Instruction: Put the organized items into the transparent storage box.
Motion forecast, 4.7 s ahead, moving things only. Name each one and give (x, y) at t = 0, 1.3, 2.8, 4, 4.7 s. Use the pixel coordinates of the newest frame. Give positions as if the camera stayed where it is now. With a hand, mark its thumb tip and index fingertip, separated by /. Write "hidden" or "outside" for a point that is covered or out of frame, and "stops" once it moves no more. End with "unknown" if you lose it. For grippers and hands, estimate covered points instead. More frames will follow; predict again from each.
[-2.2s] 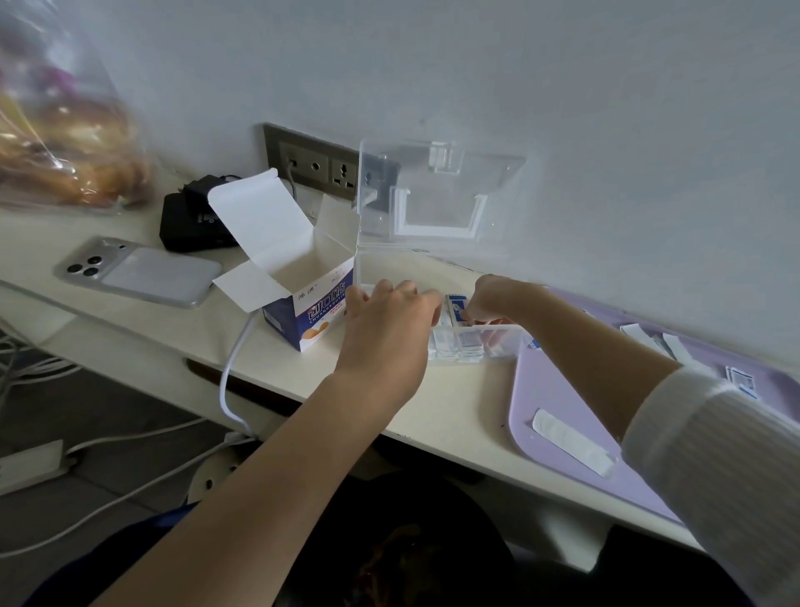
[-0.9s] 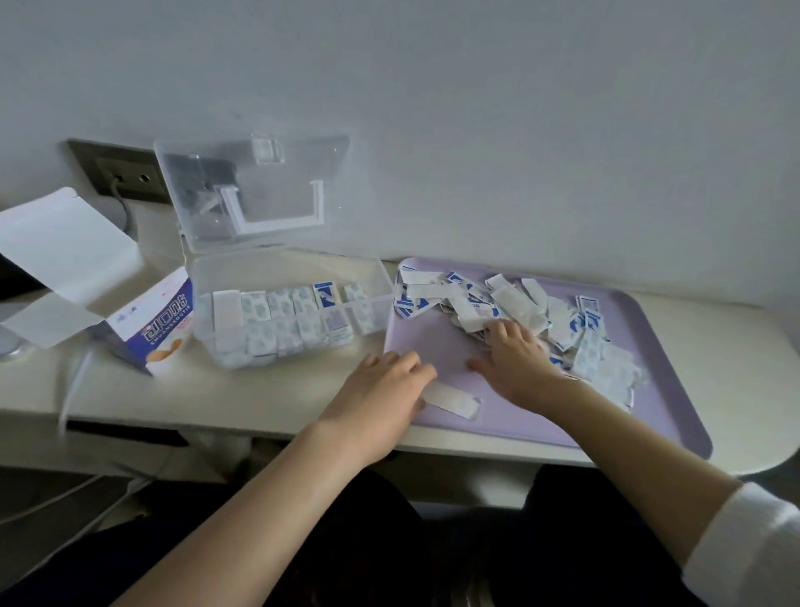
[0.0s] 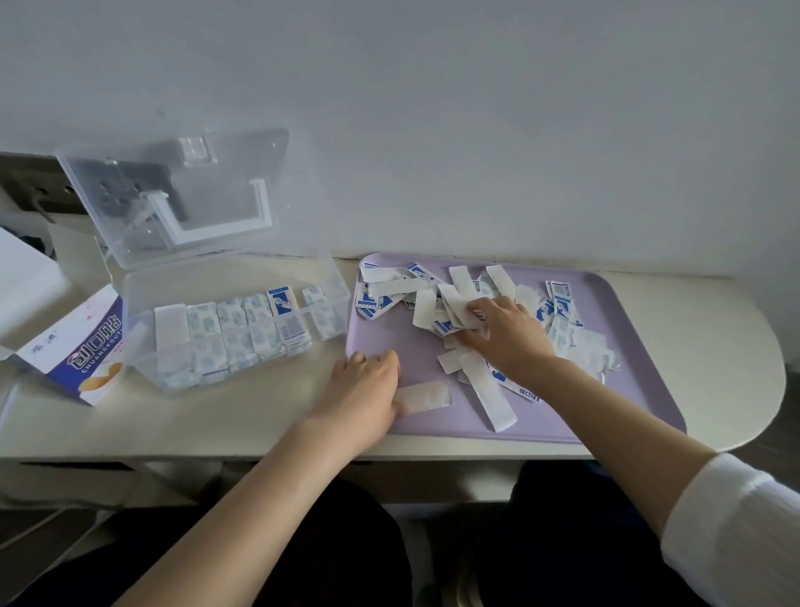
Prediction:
stack of wrapped bandages: (462, 312) (433, 345) (398, 341) (398, 373) (384, 375)
single white wrapped bandage: (416, 399) (399, 355) hidden hidden hidden
left hand: (405, 389)/(396, 368) (380, 326)/(386, 343) (413, 352)/(416, 340) (371, 390)/(381, 363) (359, 387)/(367, 377)
right hand: (452, 330)/(469, 303) (448, 338)/(445, 356) (435, 338)/(410, 344) (425, 383)/(392, 348) (411, 380)/(384, 354)

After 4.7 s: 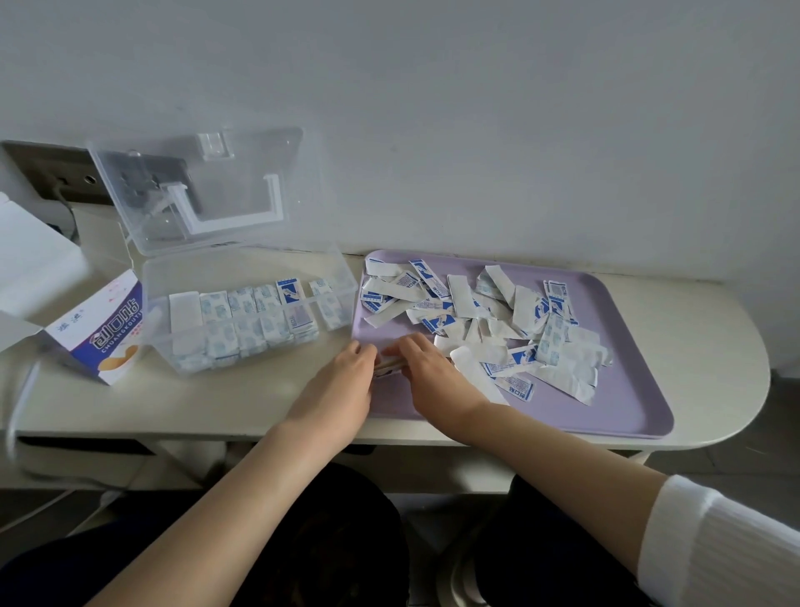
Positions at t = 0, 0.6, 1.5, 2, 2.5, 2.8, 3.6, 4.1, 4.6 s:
stack of wrapped bandages: (388, 364) (371, 355) (283, 333) (293, 261) (307, 276) (316, 292) (325, 298) stops
left hand: (364, 375)/(371, 366) (353, 347)/(349, 369) (259, 315)/(275, 328) (240, 310)/(234, 280) (204, 310)/(234, 295) (196, 303)/(231, 294) (201, 303)/(230, 294) (304, 368)/(309, 349) (371, 375)/(379, 355)
right hand: (413, 370)/(387, 345) (384, 348)/(372, 352) (297, 330)/(282, 332) (306, 250)/(304, 251) (300, 249)/(300, 256) (320, 287)/(316, 289) (317, 265)/(312, 279) (410, 333)/(414, 278) (410, 320)/(406, 273)

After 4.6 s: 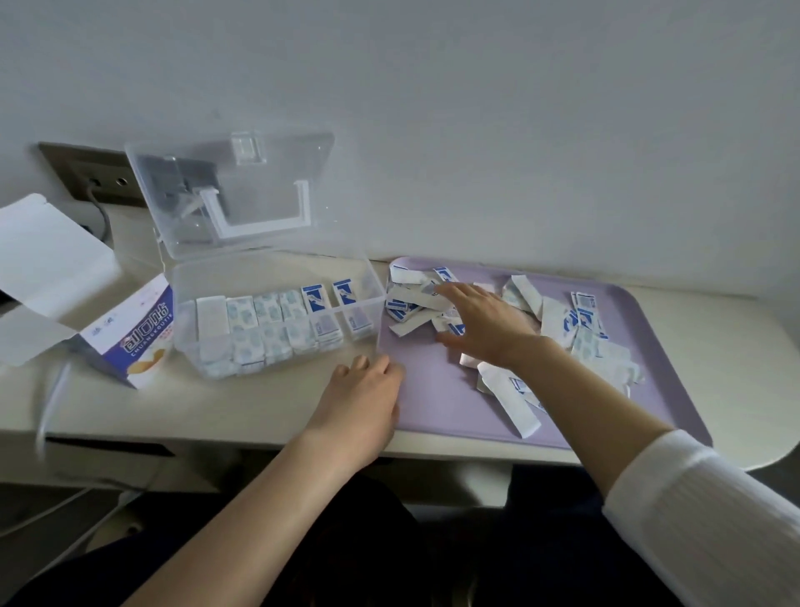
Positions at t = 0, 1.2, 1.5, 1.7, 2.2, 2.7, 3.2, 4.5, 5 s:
stack of wrapped bandages: (419, 308) (418, 333) (409, 335) (414, 349) (429, 357) (432, 357) (437, 327) (417, 373) (416, 365)
left hand: (397, 386)/(404, 365) (410, 323)/(422, 341) (401, 334)/(408, 336) (396, 339)/(414, 336) (400, 343)/(411, 344) (405, 337)/(412, 340) (401, 340)/(417, 342) (376, 430)/(393, 393) (416, 370)/(407, 369)
right hand: (435, 330)/(431, 281) (443, 366)/(421, 354) (460, 381)/(416, 337) (423, 368)/(410, 320) (422, 410)/(425, 311) (444, 353)/(438, 345) (456, 329)/(446, 321) (438, 385)/(418, 361) (440, 359)/(428, 358)

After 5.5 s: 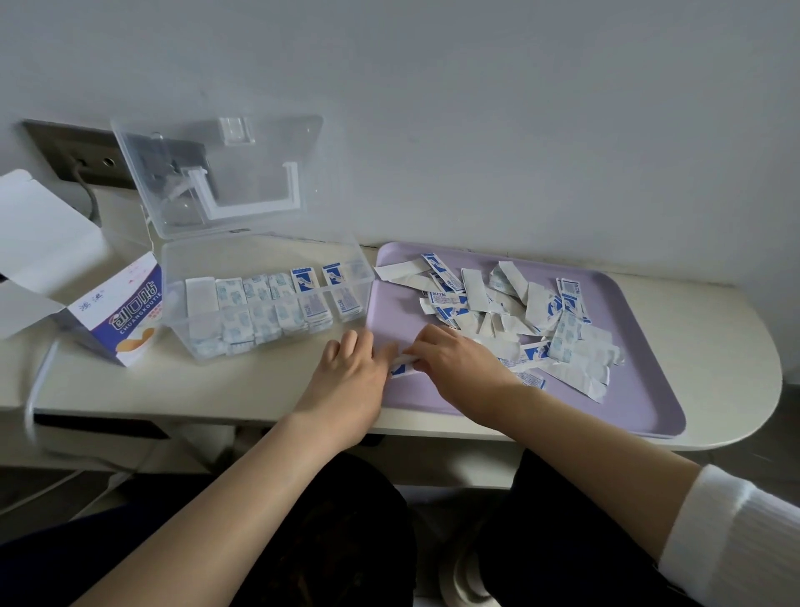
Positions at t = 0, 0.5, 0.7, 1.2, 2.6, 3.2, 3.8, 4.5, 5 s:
stack of wrapped bandages: (400, 363) (389, 337) (380, 325) (325, 322) (302, 224) (313, 247) (333, 286) (345, 295) (339, 283)
left hand: (356, 406)/(381, 370) (364, 333)/(374, 331) (350, 317)/(357, 329) (290, 286)/(307, 285) (266, 282)/(287, 281) (267, 285)/(286, 284) (263, 284)/(282, 287) (261, 282)/(286, 283) (271, 283)/(292, 269)
right hand: (416, 356)/(407, 348) (420, 338)/(397, 332) (395, 326)/(393, 335) (327, 356)/(318, 308) (312, 232)/(307, 234) (323, 246)/(316, 255) (342, 278)/(326, 291) (341, 264)/(320, 294) (345, 233)/(308, 229)

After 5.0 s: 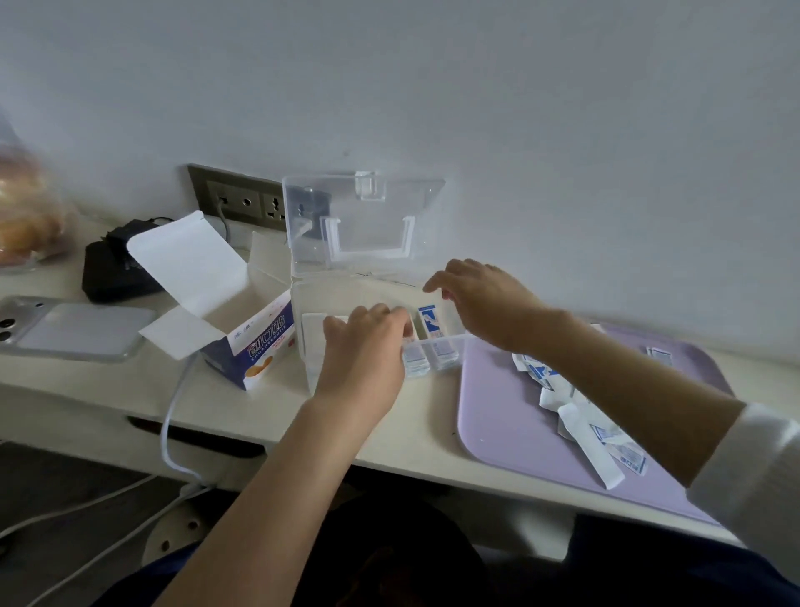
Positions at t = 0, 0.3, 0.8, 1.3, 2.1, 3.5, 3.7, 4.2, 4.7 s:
stack of wrapped bandages: hidden (531, 356) (531, 356) (543, 335) (497, 372) (497, 400) (505, 383) (502, 398) (503, 402)
left hand: (394, 329)/(413, 318) (468, 363)/(481, 358) (484, 419)/(487, 403) (490, 387)/(491, 382) (502, 375)/(507, 368) (472, 376)/(484, 380) (482, 361)/(484, 349) (482, 401)/(481, 393) (472, 425)/(489, 404)
right hand: (459, 288)/(422, 280) (519, 366)/(524, 333) (541, 363)/(548, 344) (552, 324)/(552, 346) (525, 391)/(503, 366) (517, 394)/(516, 379) (530, 377)/(531, 376) (516, 395)/(509, 381) (510, 413)/(498, 384)

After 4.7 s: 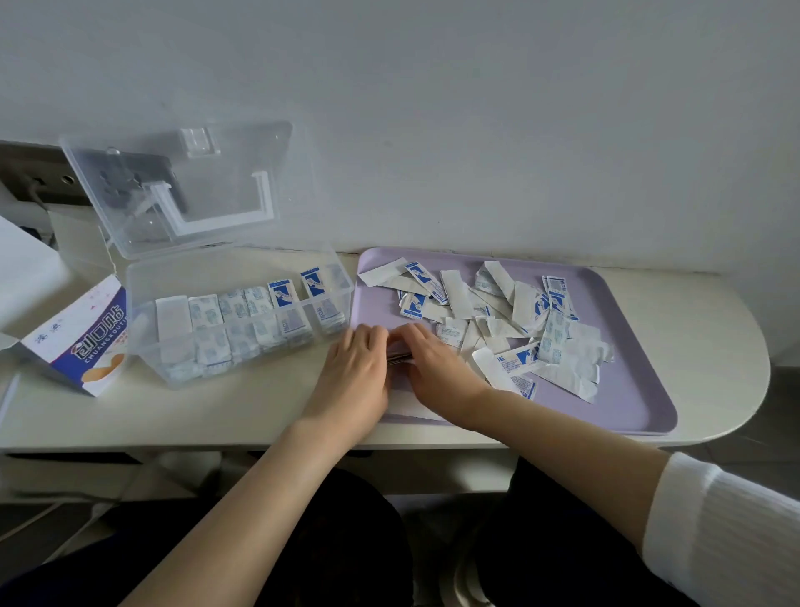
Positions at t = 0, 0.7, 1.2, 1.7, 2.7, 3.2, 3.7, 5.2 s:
stack of wrapped bandages: (398, 355) (399, 351) (394, 358) (390, 362) (268, 370) (189, 282) (161, 300) (141, 335)
left hand: (366, 384)/(378, 360) (395, 371)/(390, 314) (365, 384)/(368, 354) (366, 367)/(377, 363) (260, 356)/(254, 371) (151, 319)/(148, 295) (148, 335)/(139, 315) (290, 356)/(297, 348)
right hand: (402, 365)/(389, 338) (408, 366)/(393, 327) (415, 352)/(400, 336) (399, 355)/(391, 346) (290, 360)/(289, 357) (216, 267)/(250, 306) (177, 297)/(199, 309) (352, 302)/(351, 284)

